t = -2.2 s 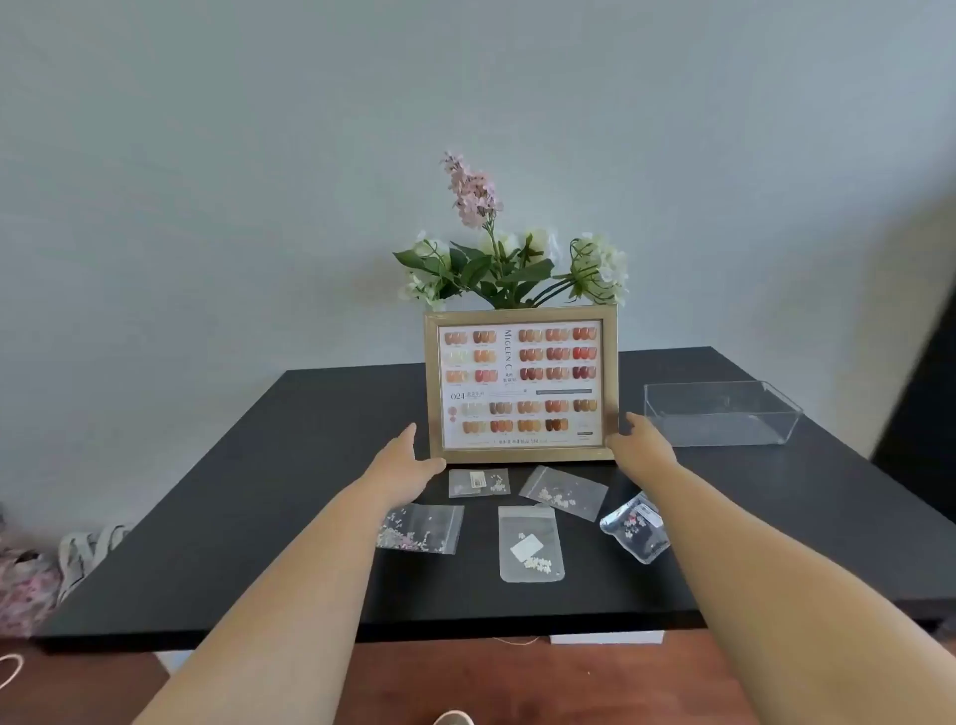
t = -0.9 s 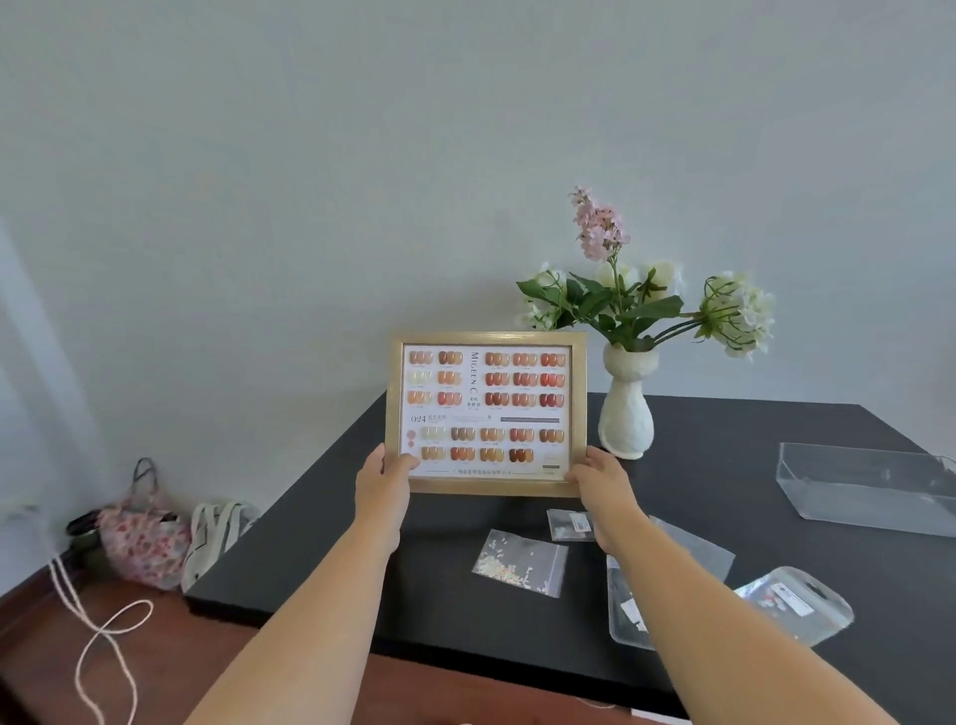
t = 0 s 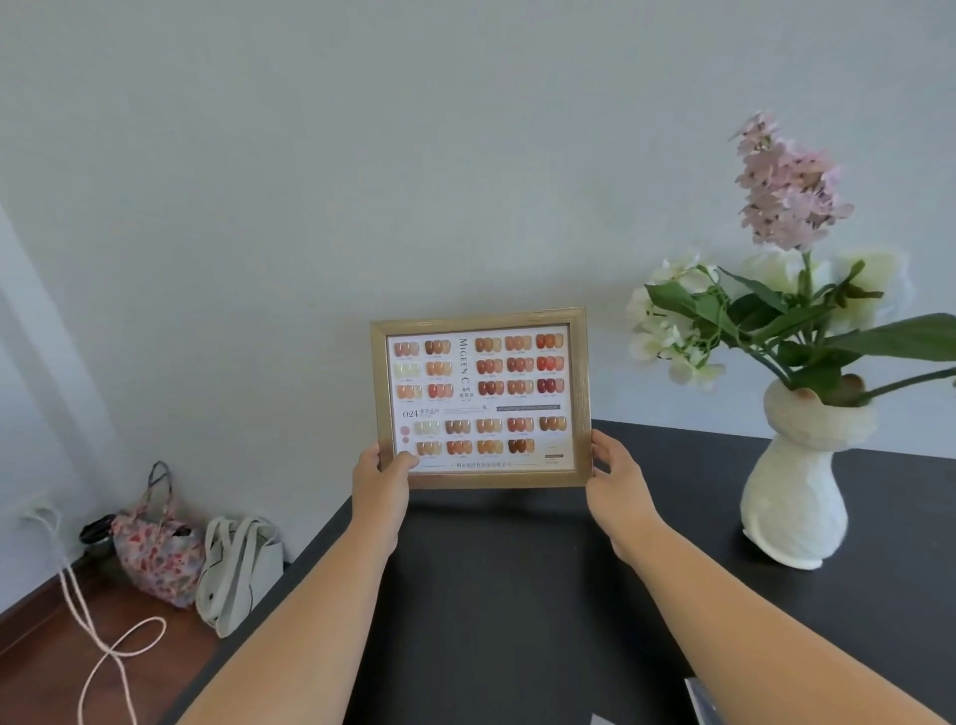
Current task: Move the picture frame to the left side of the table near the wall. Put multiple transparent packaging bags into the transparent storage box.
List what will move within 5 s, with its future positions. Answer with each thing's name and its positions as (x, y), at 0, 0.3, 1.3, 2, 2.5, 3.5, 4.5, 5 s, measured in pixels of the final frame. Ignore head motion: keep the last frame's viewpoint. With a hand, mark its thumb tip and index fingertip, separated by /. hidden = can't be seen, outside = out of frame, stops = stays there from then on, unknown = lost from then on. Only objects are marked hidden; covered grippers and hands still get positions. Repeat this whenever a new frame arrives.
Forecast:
wooden picture frame with nail color chart: (481, 399) (504, 375) (526, 374) (529, 378) stops
clear zip bag of colorful beads: hidden hidden hidden hidden hidden outside (650, 681) outside
small clear bag with white label: hidden hidden hidden hidden hidden (718, 696) (725, 638) outside
left hand: (411, 455)/(398, 442) (441, 426)/(424, 415) (465, 415)/(439, 396) (472, 434)/(435, 406) (507, 498)/(490, 460) outside/(640, 701) (621, 658)/(601, 582) (888, 566)/(946, 565)
right hand: (574, 468)/(588, 431) (587, 434)/(603, 404) (592, 438)/(611, 410) (612, 460)/(621, 422) (615, 492)/(605, 474) outside/(765, 687) (768, 683)/(776, 674) outside

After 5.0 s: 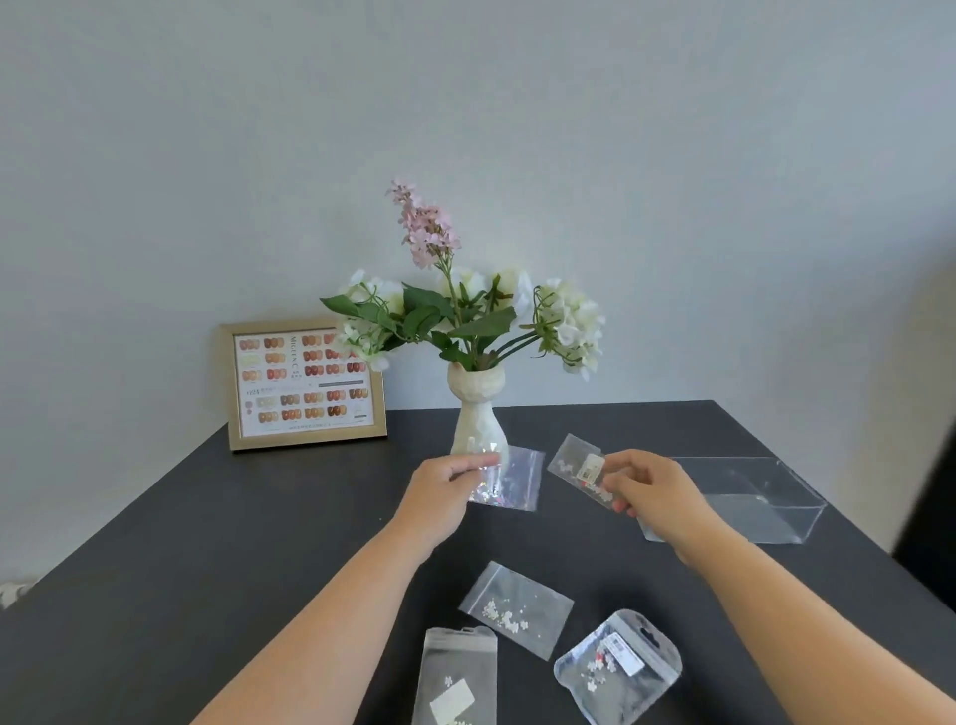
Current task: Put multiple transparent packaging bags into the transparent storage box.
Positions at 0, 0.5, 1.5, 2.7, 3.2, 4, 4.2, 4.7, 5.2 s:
clear zip bag of colorful beads: (505, 477) (694, 446) (689, 519) hidden hidden hidden hidden hidden hidden
small clear bag with white label: (584, 468) (754, 425) hidden hidden hidden hidden hidden hidden hidden
clear zip bag of white charms: (515, 608) (515, 608) (515, 608) (564, 531) (684, 484) hidden hidden hidden hidden
rounded clear pouch with hang hole: (617, 667) (617, 667) (617, 667) (703, 465) hidden hidden hidden hidden hidden
tall clear pouch with white label and charms: (456, 686) (456, 686) (456, 686) (456, 686) (456, 686) (456, 686) (456, 686) (469, 689) (513, 640)
left hand: (479, 464)/(503, 456) (664, 445)/(684, 430) (583, 561)/(587, 552) (552, 530)/(573, 510) (652, 471)/(693, 458) (628, 523)/(628, 507) (560, 593)/(556, 571) (498, 713)/(513, 625) (540, 633)/(539, 590)
right hand: (612, 480)/(598, 469) (790, 437)/(776, 423) (742, 516)/(717, 507) (758, 468)/(727, 459) (770, 487)/(737, 465) (767, 509)/(749, 492) (755, 529)/(740, 494) (751, 542)/(728, 491) (750, 544)/(727, 493)

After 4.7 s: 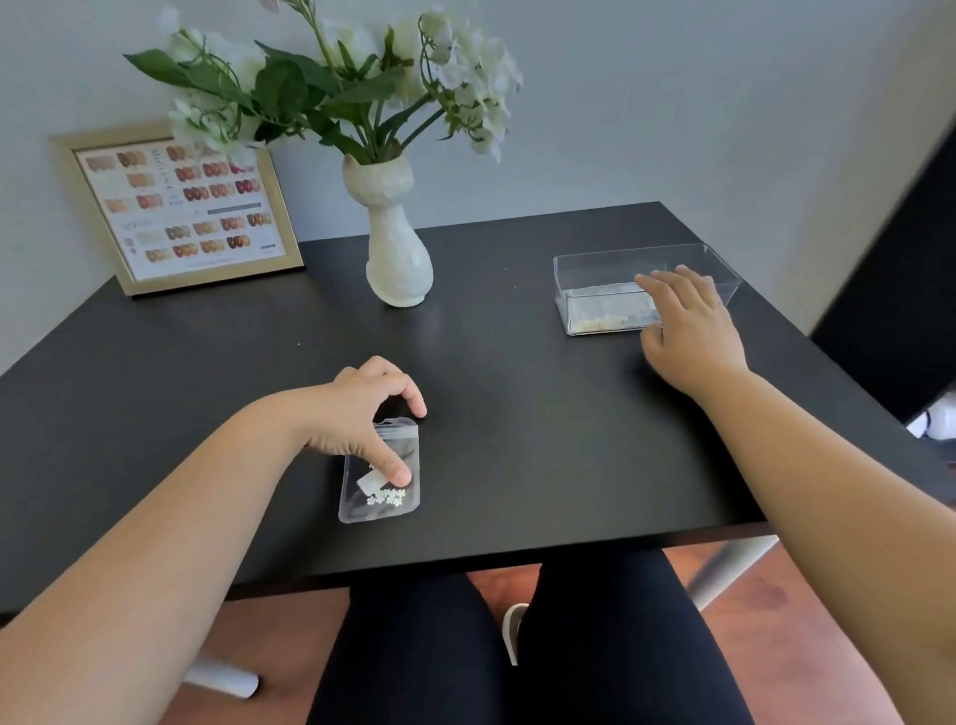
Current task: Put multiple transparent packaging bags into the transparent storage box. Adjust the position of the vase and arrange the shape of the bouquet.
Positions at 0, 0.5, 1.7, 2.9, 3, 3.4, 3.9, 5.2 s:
bouquet of white and pink flowers: (341, 90) (341, 90) (341, 90) (341, 90) (341, 90) (341, 90) (344, 77) (359, 100)
tall clear pouch with white label and charms: (381, 472) (425, 429) hidden hidden hidden hidden hidden hidden
left hand: (407, 486)/(425, 419) (450, 422)/(451, 387) (597, 258)/(607, 243) (452, 326)/(449, 294) (409, 328)/(408, 307) (362, 315)/(358, 298) (368, 271)/(369, 257) (389, 281)/(393, 244)
right hand: (664, 326)/(648, 280) (663, 328)/(647, 282) (684, 318)/(694, 265) (587, 349)/(561, 328) (531, 358)/(507, 336) (460, 319)/(458, 289) (426, 295)/(428, 254) (415, 281)/(431, 244)

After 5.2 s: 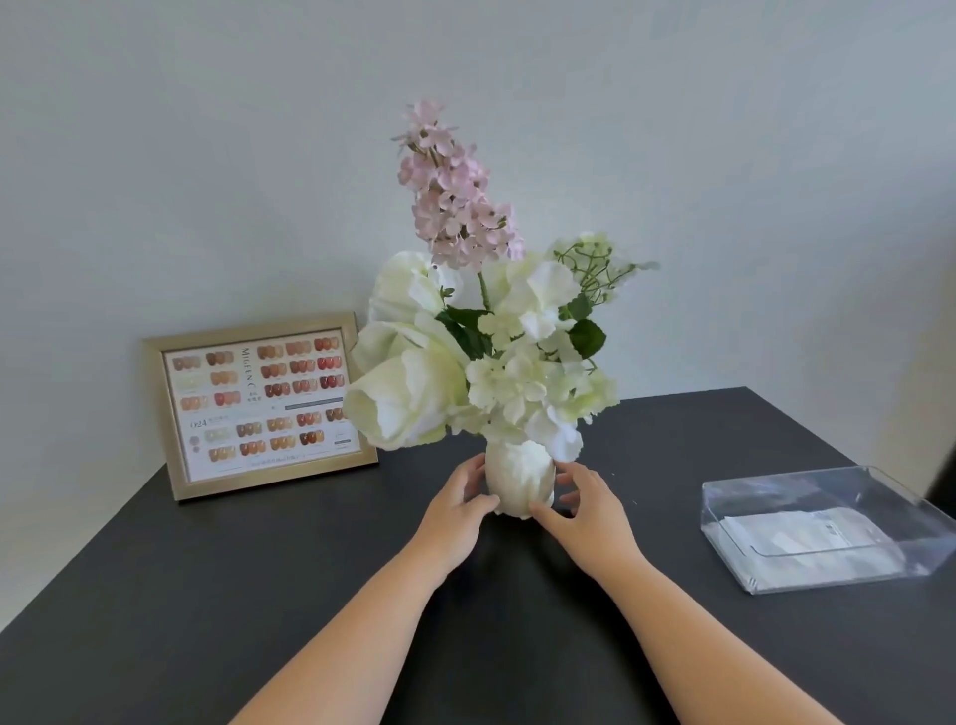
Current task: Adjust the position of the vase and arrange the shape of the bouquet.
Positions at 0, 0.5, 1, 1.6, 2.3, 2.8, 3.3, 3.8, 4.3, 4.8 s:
bouquet of white and pink flowers: (485, 321) (525, 316) (531, 318) (529, 310) (532, 287) (518, 296) (519, 303) stops
left hand: (493, 500)/(495, 454) (501, 488)/(494, 452) (499, 488)/(496, 455) (362, 339)/(357, 323) (434, 260)/(407, 223) (459, 285)/(455, 259) (440, 283)/(441, 249) (476, 312)/(443, 263) (523, 333)/(477, 258) (512, 334)/(473, 264)
right hand: (530, 506)/(544, 459) (553, 474)/(546, 460) (557, 470)/(544, 447) (587, 419)/(718, 350) (649, 234)/(695, 191) (541, 248)/(552, 217) (581, 232)/(573, 248) (579, 273)/(580, 270) (567, 263)/(557, 247) (574, 251)/(562, 237)

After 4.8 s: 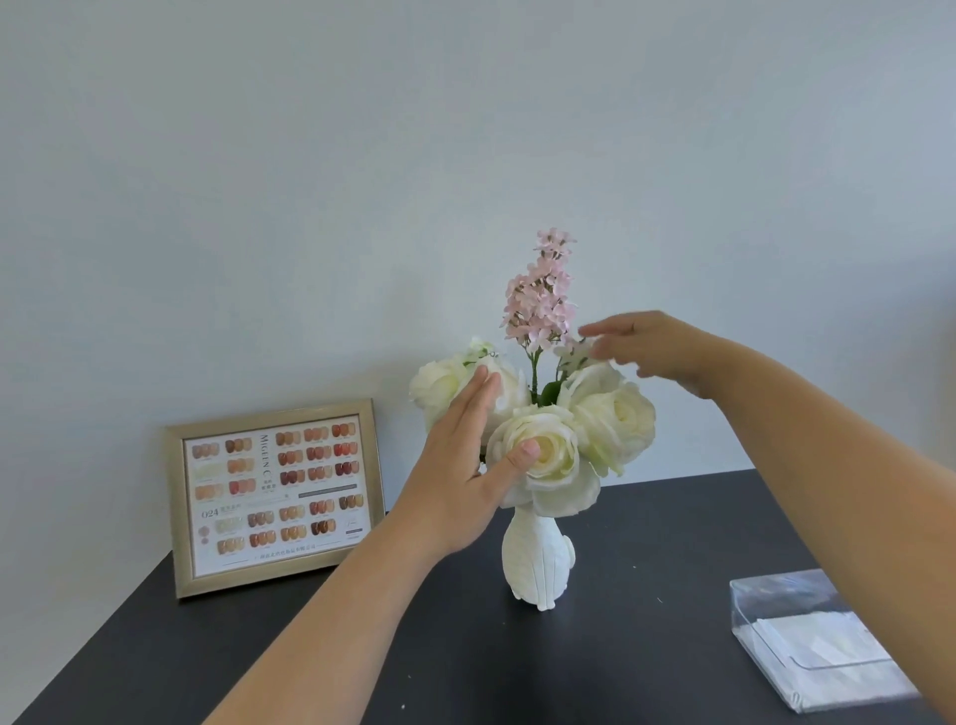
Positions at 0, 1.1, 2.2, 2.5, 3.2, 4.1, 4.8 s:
left hand: (539, 437)/(496, 366) (544, 432)/(495, 364) (552, 441)/(541, 406) (540, 439)/(534, 400) (462, 365)/(465, 352) (461, 346)/(471, 380) (538, 368)/(533, 362)
right hand: (588, 350)/(576, 337) (529, 367)/(545, 358) (590, 437)/(574, 397) (594, 440)/(574, 398) (570, 393)/(555, 365) (600, 377)/(584, 358) (585, 413)/(569, 390)

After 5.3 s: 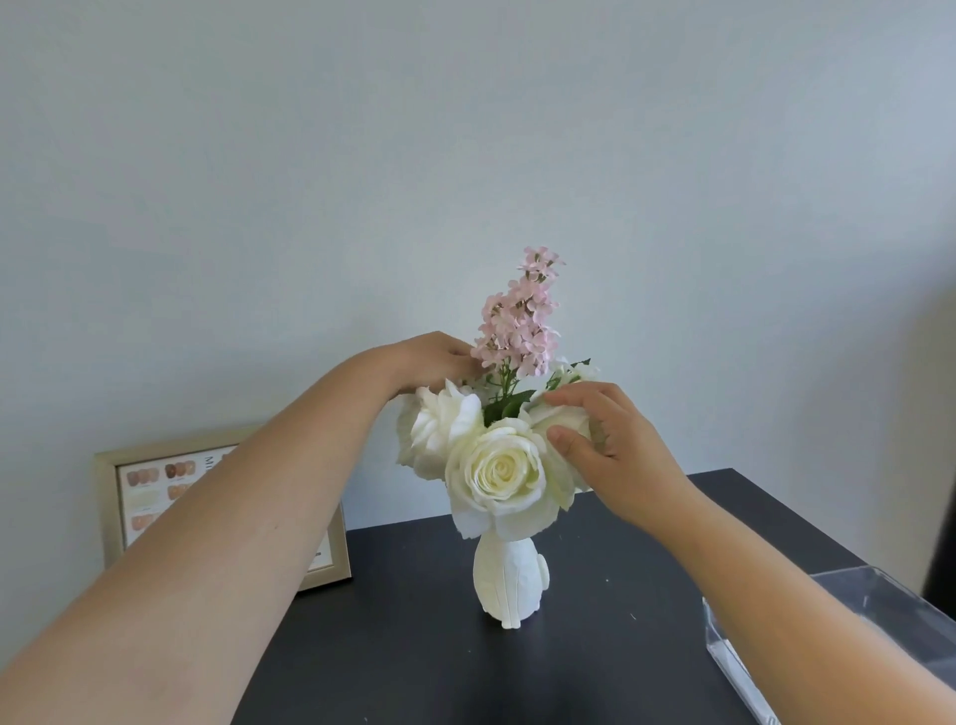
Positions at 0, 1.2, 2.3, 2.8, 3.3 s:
white ceramic vase: (509, 573) (509, 573) (466, 530) stops
bouquet of white and pink flowers: (503, 420) (512, 413) (470, 394) stops
left hand: (489, 367)/(479, 385) (477, 574)/(465, 538) (455, 563)/(438, 513) (455, 575)/(437, 522) (457, 575)/(440, 524)
right hand: (553, 430)/(540, 402) (540, 578)/(541, 545) (483, 555)/(489, 512) (483, 562)/(489, 513) (479, 571)/(489, 515)

